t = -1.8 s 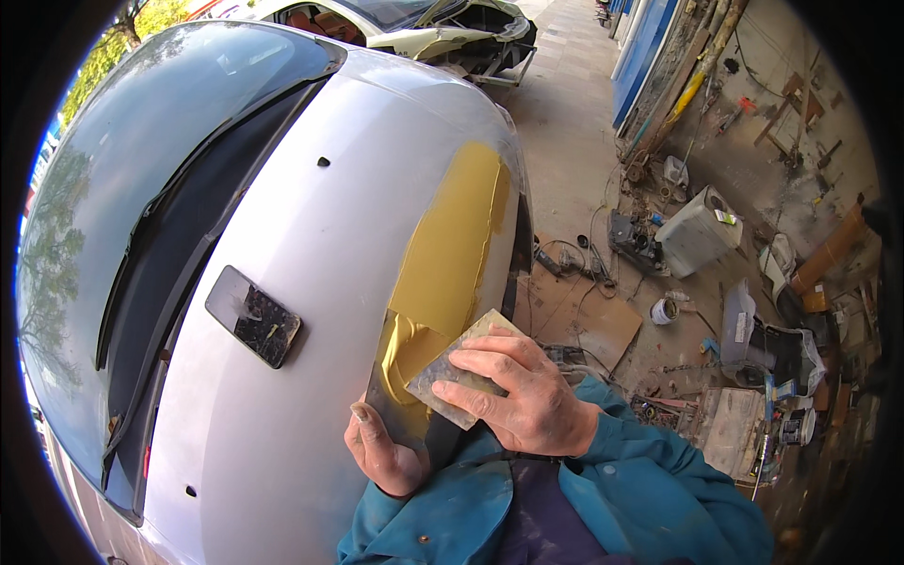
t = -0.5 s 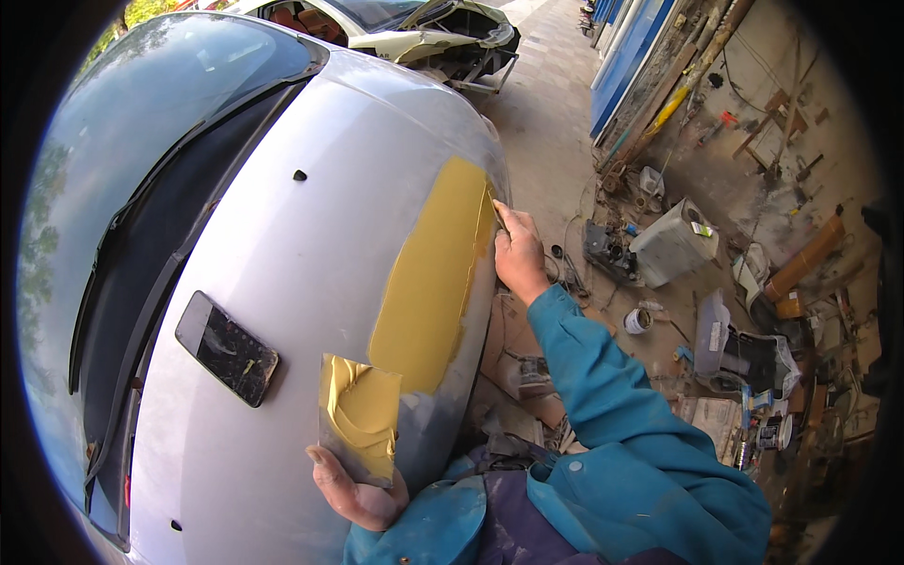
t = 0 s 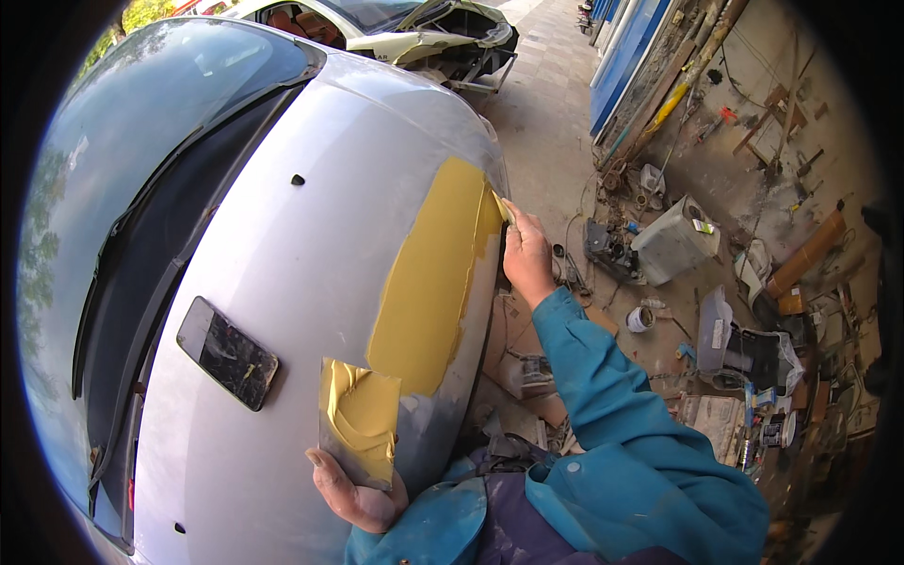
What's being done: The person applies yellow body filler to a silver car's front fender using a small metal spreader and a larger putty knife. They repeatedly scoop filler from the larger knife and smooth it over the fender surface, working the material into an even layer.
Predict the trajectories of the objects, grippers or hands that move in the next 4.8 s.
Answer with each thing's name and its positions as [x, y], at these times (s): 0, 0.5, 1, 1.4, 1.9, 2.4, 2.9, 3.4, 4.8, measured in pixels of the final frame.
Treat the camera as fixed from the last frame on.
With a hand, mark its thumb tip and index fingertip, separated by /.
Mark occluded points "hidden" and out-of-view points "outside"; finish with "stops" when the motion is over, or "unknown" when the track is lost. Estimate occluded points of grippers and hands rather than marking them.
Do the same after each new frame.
small metal spreader: [501, 209] [497, 201] [503, 214] [496, 202] [486, 256] [501, 321] [434, 411] [504, 296] [469, 348]
large rectangular putty knife: [359, 422] [365, 421] [367, 420] [368, 421] [367, 418] [382, 411] [415, 427] [367, 435] [378, 429]
left hand: [297, 459]/[319, 428] [305, 458]/[327, 422] [307, 456]/[333, 417] [304, 457]/[327, 420] [307, 454]/[334, 419] [321, 447]/[354, 410] [378, 464]/[401, 414] [326, 501]/[348, 428] [338, 488]/[353, 420]
right hand: [511, 227]/[504, 201] [505, 222]/[496, 190] [516, 239]/[505, 206] [509, 226]/[495, 192] [504, 287]/[486, 251] [516, 341]/[502, 315] [451, 430]/[419, 423] [517, 307]/[504, 283] [488, 369]/[472, 345]

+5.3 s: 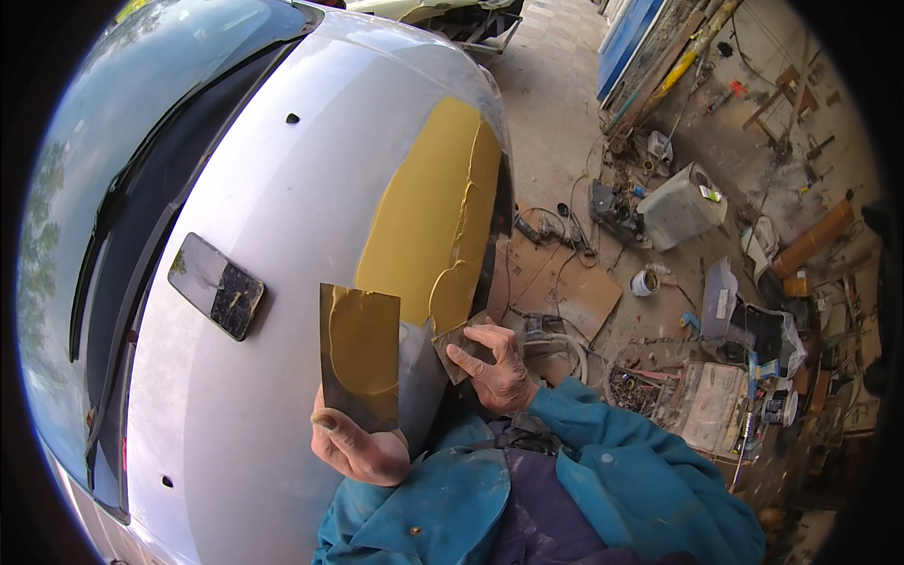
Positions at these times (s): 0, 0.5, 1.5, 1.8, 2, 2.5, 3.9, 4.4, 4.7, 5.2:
small metal spreader: [463, 347] [499, 199] [462, 346] [506, 313] [544, 289] [518, 333] [452, 398] [508, 250] [479, 253] [499, 287]
large rectangular putty knife: [360, 356] [356, 354] [360, 354] [399, 352] [442, 359] [428, 356] [423, 360] [373, 363] [370, 363] [379, 361]
left hand: [304, 423]/[333, 353] [306, 412]/[328, 353] [317, 411]/[329, 363] [330, 389]/[374, 353] [363, 366]/[406, 348] [349, 380]/[395, 362] [395, 420]/[412, 345] [331, 436]/[353, 345] [326, 435]/[350, 345] [335, 430]/[359, 347]
right hand: [477, 363]/[446, 349] [514, 224]/[502, 193] [476, 362]/[447, 346] [519, 335]/[509, 310] [553, 323]/[536, 295] [544, 344]/[527, 319] [485, 403]/[454, 391] [518, 269]/[510, 245] [491, 277]/[485, 246] [515, 313]/[505, 284]

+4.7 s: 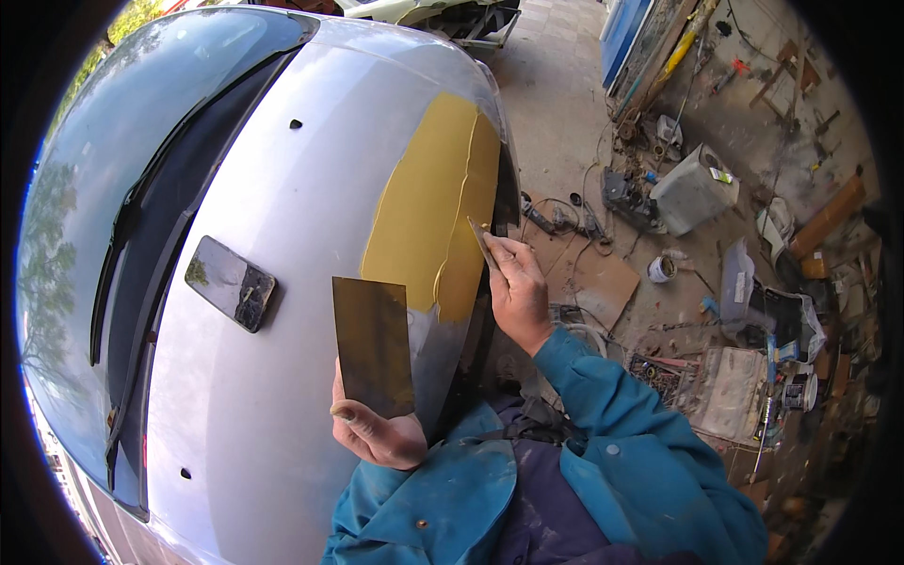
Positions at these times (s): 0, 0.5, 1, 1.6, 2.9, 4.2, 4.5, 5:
small metal spreader: [483, 242] [504, 273] [474, 269] [514, 218] [500, 143] [463, 306] [460, 348] [540, 281]
large rectangular putty knife: [373, 346] [382, 345] [383, 345] [379, 345] [377, 340] [381, 342] [381, 340] [435, 351]
left hand: [329, 414]/[355, 331] [339, 410]/[364, 333] [334, 410]/[369, 335] [335, 408]/[375, 340] [329, 405]/[369, 337] [328, 410]/[367, 333] [330, 401]/[361, 332] [366, 381]/[409, 342]
right hand: [497, 264]/[489, 234] [522, 299]/[510, 270] [494, 297]/[473, 261] [527, 233]/[514, 203] [509, 159]/[494, 130] [489, 328]/[456, 299] [484, 363]/[449, 347] [550, 306]/[539, 285]

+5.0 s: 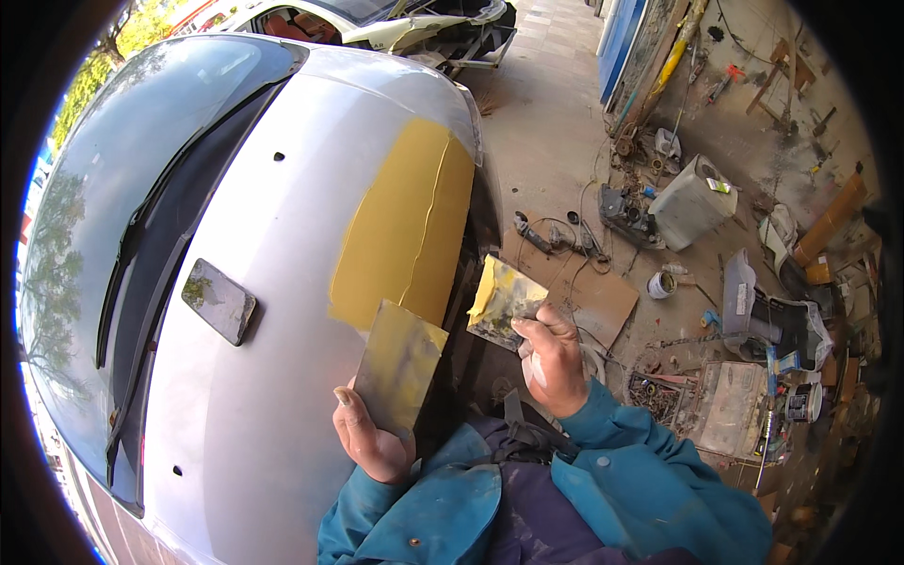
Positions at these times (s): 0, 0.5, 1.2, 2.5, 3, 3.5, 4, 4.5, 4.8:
small metal spreader: [506, 302] [499, 317] [493, 350] [472, 241] [487, 180] [478, 147] [472, 165] [456, 220] [441, 277]
large rectangular putty knife: [398, 369] [440, 349] [437, 373] [344, 384] stops
left hand: [332, 394]/[376, 360] [373, 368]/[412, 347] [430, 418]/[427, 361] [323, 433]/[343, 389] [323, 435]/[344, 392] [312, 436]/[344, 392] [314, 434]/[346, 389] [312, 444]/[337, 384] [311, 433]/[342, 389]
right hand: [517, 326]/[505, 306] [512, 337]/[493, 309] [509, 366]/[486, 341] [485, 264]/[474, 234] [500, 199]/[490, 176] [489, 162]/[480, 141] [481, 180]/[467, 152] [476, 246]/[451, 211] [468, 301]/[435, 268]

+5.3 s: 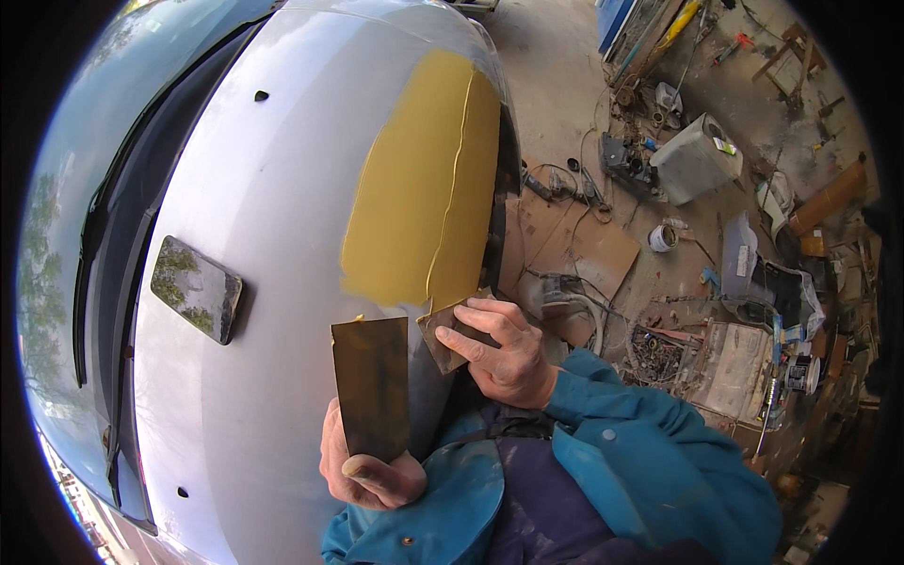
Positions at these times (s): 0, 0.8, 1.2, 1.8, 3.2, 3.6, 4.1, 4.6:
small metal spreader: [456, 333] [547, 270] [446, 348] [541, 147] [527, 300] [505, 265] [470, 263] [495, 303]
large rectangular putty knife: [373, 387] [408, 369] [388, 372] [373, 379] [405, 370] [374, 377] [377, 381] [386, 378]
left hand: [335, 470]/[350, 389] [330, 389]/[377, 359] [303, 393]/[343, 353] [288, 407]/[323, 362] [342, 394]/[380, 352] [314, 406]/[339, 361] [313, 410]/[342, 363] [321, 405]/[350, 351]
right hand: [476, 343]/[441, 332] [550, 313]/[539, 275] [476, 382]/[455, 347] [552, 158]/[546, 146] [532, 337]/[518, 305] [527, 295]/[517, 269] [490, 292]/[479, 262] [524, 330]/[511, 306]

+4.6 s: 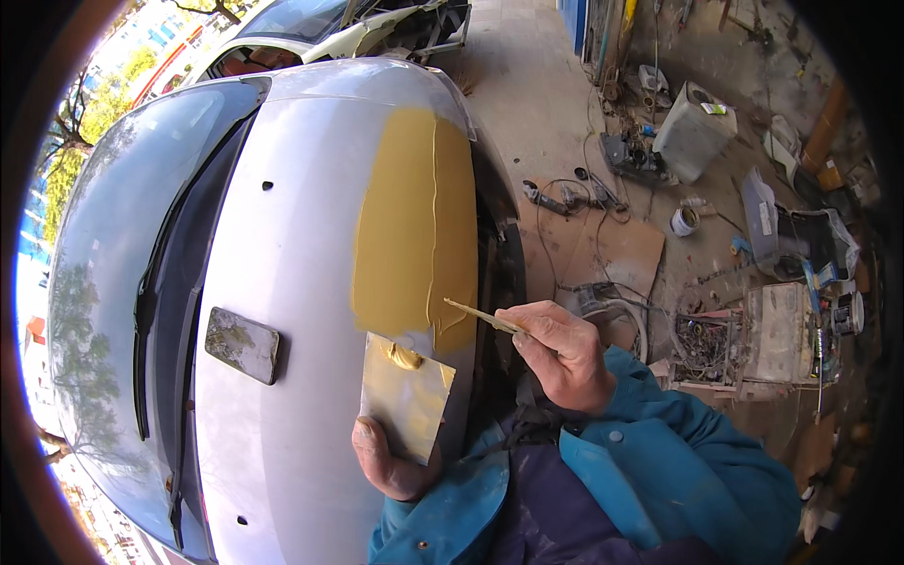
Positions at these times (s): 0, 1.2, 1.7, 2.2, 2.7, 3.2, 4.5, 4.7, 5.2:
small metal spreader: [487, 318] [457, 347] [504, 279] [474, 280] [471, 342] [463, 280] [496, 201] [474, 137] [464, 133]
large rectangular putty knife: [405, 397] [409, 378] [380, 387] [380, 391] [380, 391] [377, 395] [410, 385] [411, 389] [404, 392]
left hand: [350, 423]/[374, 379] [411, 411]/[404, 377] [371, 425]/[384, 395] [366, 431]/[370, 393] [366, 433]/[370, 392] [361, 436]/[384, 415] [356, 417]/[387, 386] [353, 420]/[381, 384] [350, 427]/[378, 383]
right hand: [520, 337]/[501, 317] [472, 352]/[453, 342] [519, 289]/[504, 272] [492, 304]/[470, 277] [497, 348]/[463, 338] [484, 302]/[459, 278] [517, 215]/[497, 192] [494, 152]/[475, 129] [476, 145]/[454, 125]

